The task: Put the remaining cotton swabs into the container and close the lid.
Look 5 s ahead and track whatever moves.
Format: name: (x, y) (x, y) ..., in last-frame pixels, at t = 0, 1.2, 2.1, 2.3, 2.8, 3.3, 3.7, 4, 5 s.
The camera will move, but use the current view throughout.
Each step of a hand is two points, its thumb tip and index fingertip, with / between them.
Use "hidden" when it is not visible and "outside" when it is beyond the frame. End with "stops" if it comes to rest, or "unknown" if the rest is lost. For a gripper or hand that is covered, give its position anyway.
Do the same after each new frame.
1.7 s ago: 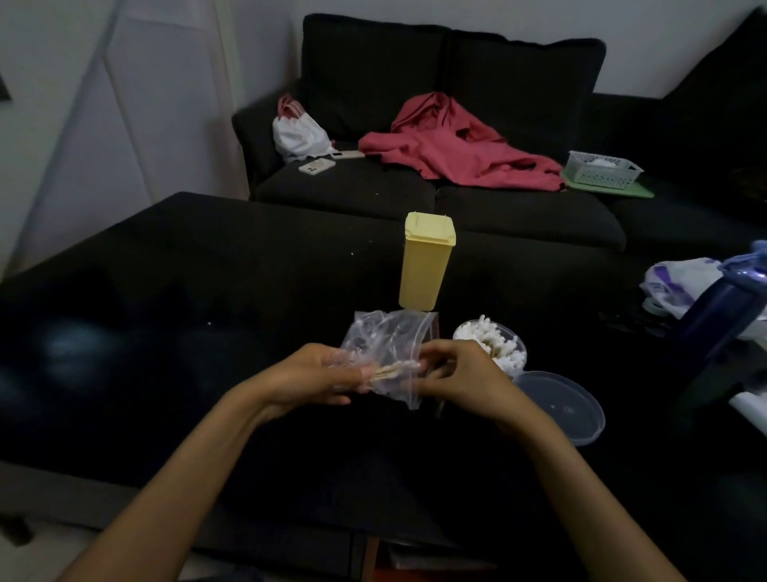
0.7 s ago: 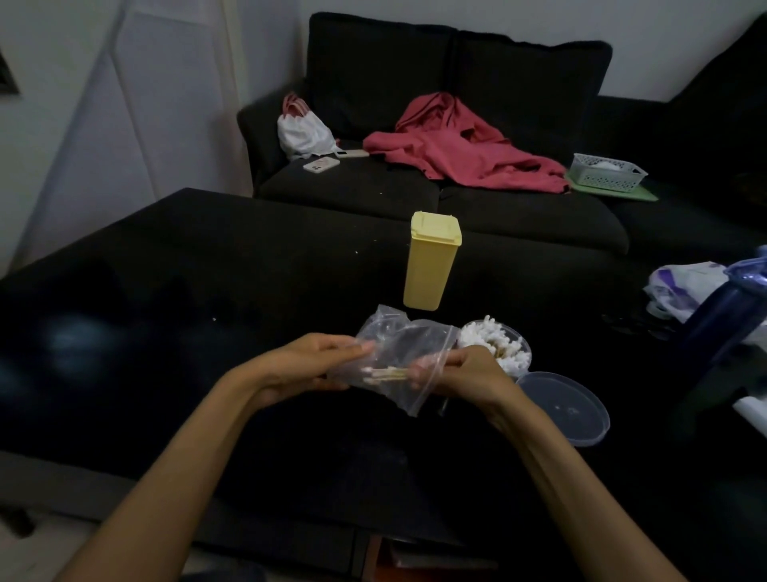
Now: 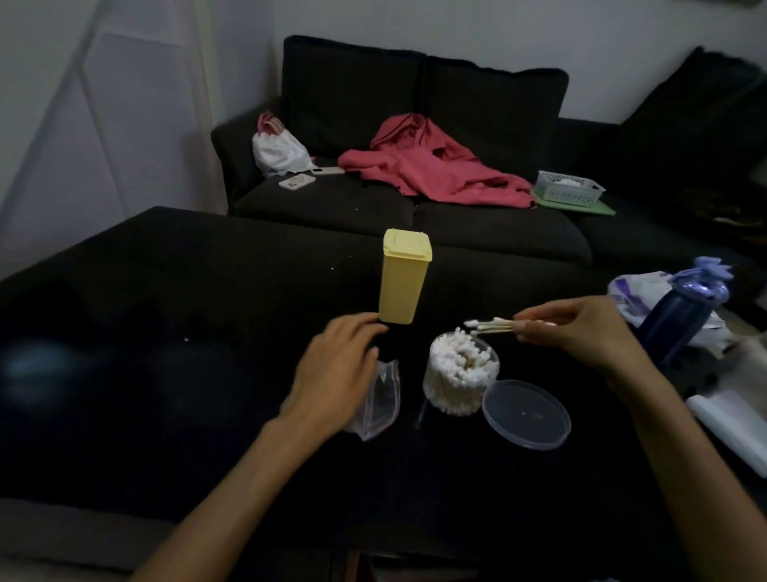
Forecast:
clear plastic zip bag: (376, 402) (333, 396) stops
small bunch of cotton swabs: (497, 325) (486, 346) hidden hidden hidden hidden hidden hidden hidden
round clear cotton swab container: (460, 374) (460, 374) (460, 374) (460, 374) (460, 374) (460, 374) (460, 374) (460, 374) (461, 395)
round clear plastic lid: (526, 414) (526, 414) (526, 414) (526, 414) (526, 414) (552, 401) (539, 373) (508, 362) (463, 373)
left hand: (379, 342)/(387, 311) (450, 363)/(463, 313) (469, 379)/(487, 338) (474, 382)/(487, 340) (475, 346)/(473, 313) (480, 382)/(466, 346) (474, 387)/(474, 350) (429, 331)/(426, 320) (434, 359)/(428, 365)
right hand: (516, 329)/(513, 319) (492, 336)/(483, 334) (493, 351)/(489, 343) (496, 352)/(486, 325) (498, 364)/(478, 333) (555, 379)/(549, 361) (530, 320)/(521, 344) (526, 304)/(493, 316) (472, 364)/(479, 377)

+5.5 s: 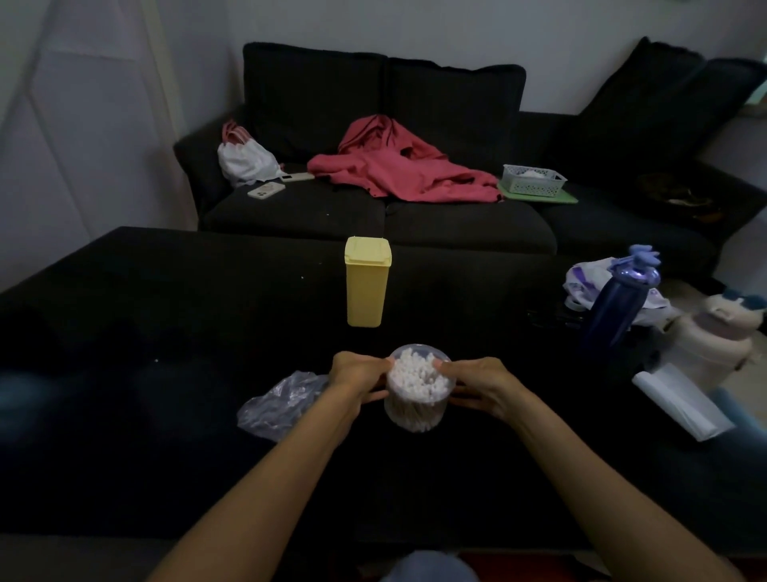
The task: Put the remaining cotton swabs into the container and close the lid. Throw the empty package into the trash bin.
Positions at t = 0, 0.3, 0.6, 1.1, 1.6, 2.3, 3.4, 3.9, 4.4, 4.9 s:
clear plastic zip bag: (282, 404) (282, 404) (282, 404) (282, 404) (301, 427) (336, 269) (363, 240) (357, 253) (357, 253) hidden
round clear cotton swab container: (418, 390) (412, 348) (414, 326) stops
round clear plastic lid: (421, 372) (414, 337) (415, 316) stops
yellow mini trash bin's flip lid: (368, 251) (368, 251) (368, 251) (368, 251) (368, 251) (368, 251) (368, 221) (368, 223) (365, 239) (368, 252)
left hand: (394, 360)/(391, 365) (390, 332)/(387, 336) (397, 309)/(390, 322) (317, 336)/(326, 330) (292, 419)/(284, 406) (336, 257)/(338, 263) (366, 236)/(365, 224) (339, 229)/(355, 216) (332, 238)/(340, 224) (335, 268)/(347, 242)
right hand: (430, 362)/(431, 370) (424, 329)/(422, 340) (429, 304)/(424, 315) (409, 330)/(398, 340) (310, 436)/(321, 400) (355, 267)/(356, 240) (372, 208)/(368, 230) (373, 211)/(369, 230) (373, 239)/(368, 239) (372, 268)/(368, 242)

